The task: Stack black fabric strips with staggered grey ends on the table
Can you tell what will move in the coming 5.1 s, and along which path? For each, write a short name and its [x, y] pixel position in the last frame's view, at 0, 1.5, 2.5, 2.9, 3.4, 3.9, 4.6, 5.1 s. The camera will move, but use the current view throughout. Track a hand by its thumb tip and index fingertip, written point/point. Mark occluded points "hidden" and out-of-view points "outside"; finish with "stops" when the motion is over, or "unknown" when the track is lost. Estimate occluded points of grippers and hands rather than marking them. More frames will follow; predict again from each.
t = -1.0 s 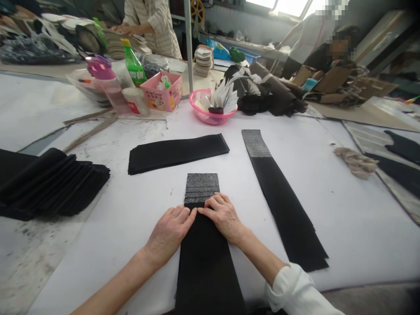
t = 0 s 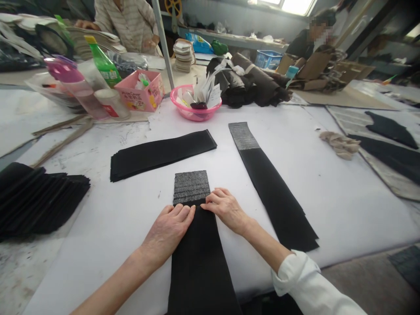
black fabric strip with grey end: [199, 265] [199, 259] [196, 263] [193, 258] [197, 264] [198, 269] [199, 263] [200, 270]
left hand: [183, 217]/[194, 207] [190, 215]/[204, 205] [178, 221]/[183, 208] [171, 224]/[177, 211] [167, 228]/[174, 215] [176, 226]/[183, 211] [168, 227]/[176, 214] [168, 228]/[175, 216]
right hand: [205, 209]/[201, 208] [216, 208]/[208, 204] [198, 215]/[185, 206] [199, 216]/[184, 206] [199, 217]/[183, 207] [197, 217]/[184, 207] [210, 213]/[201, 203] [200, 209]/[197, 207]

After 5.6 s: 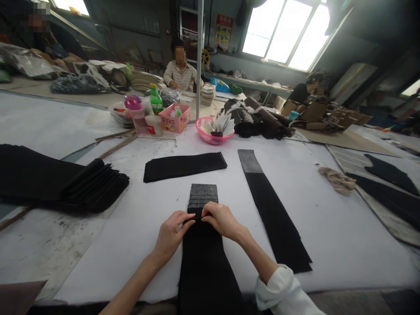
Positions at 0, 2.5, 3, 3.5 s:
black fabric strip with grey end: [206, 270] [184, 165] stops
left hand: [191, 222]/[193, 216] [161, 155]/[158, 157] [156, 161]/[151, 159] unknown
right hand: [205, 218]/[205, 218] [224, 153]/[224, 157] [223, 159]/[223, 158] [224, 162]/[227, 158]

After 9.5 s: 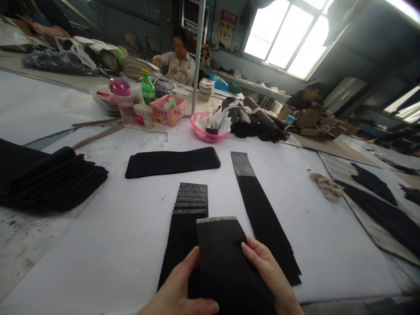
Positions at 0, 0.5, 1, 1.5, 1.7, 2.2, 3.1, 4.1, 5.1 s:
black fabric strip with grey end: [230, 276] [202, 265] [188, 261] [188, 255] stops
left hand: [219, 309]/[219, 249] [199, 294]/[210, 275] [177, 254]/[173, 261] [176, 242]/[166, 262] [173, 236]/[168, 260] [174, 236]/[167, 261] [169, 244]/[160, 256] [171, 241]/[179, 222] [173, 240]/[180, 224]
right hand: [243, 244]/[235, 240] [218, 231]/[212, 230] [204, 223]/[208, 230] [204, 218]/[207, 229] stops

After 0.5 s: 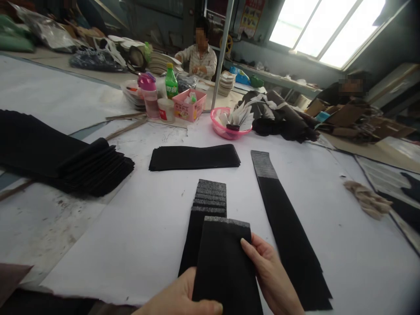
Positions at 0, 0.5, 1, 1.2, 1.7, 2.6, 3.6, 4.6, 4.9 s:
black fabric strip with grey end: [226, 274] [207, 263] [207, 256] [208, 255] [208, 255] [207, 254] [209, 254] stops
left hand: [227, 310]/[235, 287] [197, 254]/[192, 260] [196, 241]/[186, 259] [194, 234]/[187, 257] [194, 235]/[186, 259] [188, 241]/[179, 252] [190, 238]/[199, 220] [193, 237]/[200, 222] [197, 227]/[201, 219]
right hand: [244, 239]/[235, 236] [224, 224]/[228, 233] [224, 219]/[227, 231] [223, 219]/[227, 231] [223, 218]/[227, 231] [225, 219]/[228, 230] [225, 218]/[228, 229] [226, 220]/[228, 229] [225, 220]/[230, 225]

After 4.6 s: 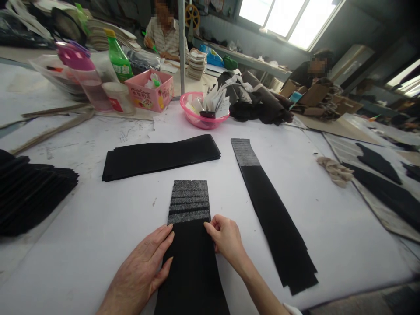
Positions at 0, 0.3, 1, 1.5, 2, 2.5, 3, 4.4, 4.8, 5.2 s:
black fabric strip with grey end: [191, 271] [192, 275] [190, 282] [191, 280] [191, 281] [191, 279] [190, 274] [194, 280] [193, 278] [193, 277]
left hand: [169, 256]/[176, 235] [173, 243]/[177, 231] [176, 232]/[187, 223] [180, 222]/[180, 224] [178, 223]/[182, 215] [174, 227]/[181, 217] [173, 230]/[182, 218] [179, 228]/[193, 216] [181, 227]/[195, 216] [186, 225]/[201, 215]
right hand: [209, 223]/[212, 233] [209, 223]/[214, 228] [194, 218]/[195, 213] [193, 218]/[193, 211] [192, 218]/[188, 217] [193, 221]/[186, 218] [193, 221]/[185, 217] [205, 218]/[201, 216] [207, 219]/[201, 217] [212, 218]/[207, 216]

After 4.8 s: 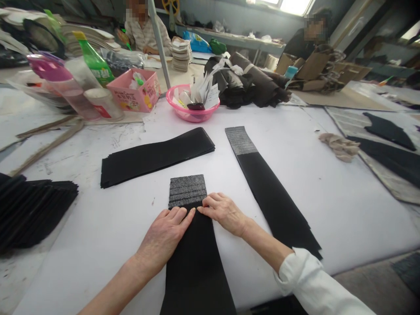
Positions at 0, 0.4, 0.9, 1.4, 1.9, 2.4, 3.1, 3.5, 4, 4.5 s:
black fabric strip with grey end: [195, 267] [195, 266] [195, 264] [195, 268] [196, 272] [193, 269] [188, 263] [188, 260] [190, 262] [195, 270]
left hand: [180, 222]/[193, 210] [184, 220]/[198, 209] [186, 218]/[202, 208] [188, 219]/[202, 209] [182, 223]/[192, 211] [172, 229]/[181, 213] [168, 229]/[176, 213] [169, 228]/[174, 213] [166, 229]/[171, 216] [165, 229]/[169, 218]
right hand: [204, 212]/[199, 210] [210, 210]/[204, 209] [212, 211]/[206, 209] [214, 210]/[203, 206] [207, 211]/[200, 205] [193, 219]/[183, 209] [192, 219]/[178, 209] [192, 219]/[177, 209] [192, 219]/[178, 209] [202, 218]/[194, 208]

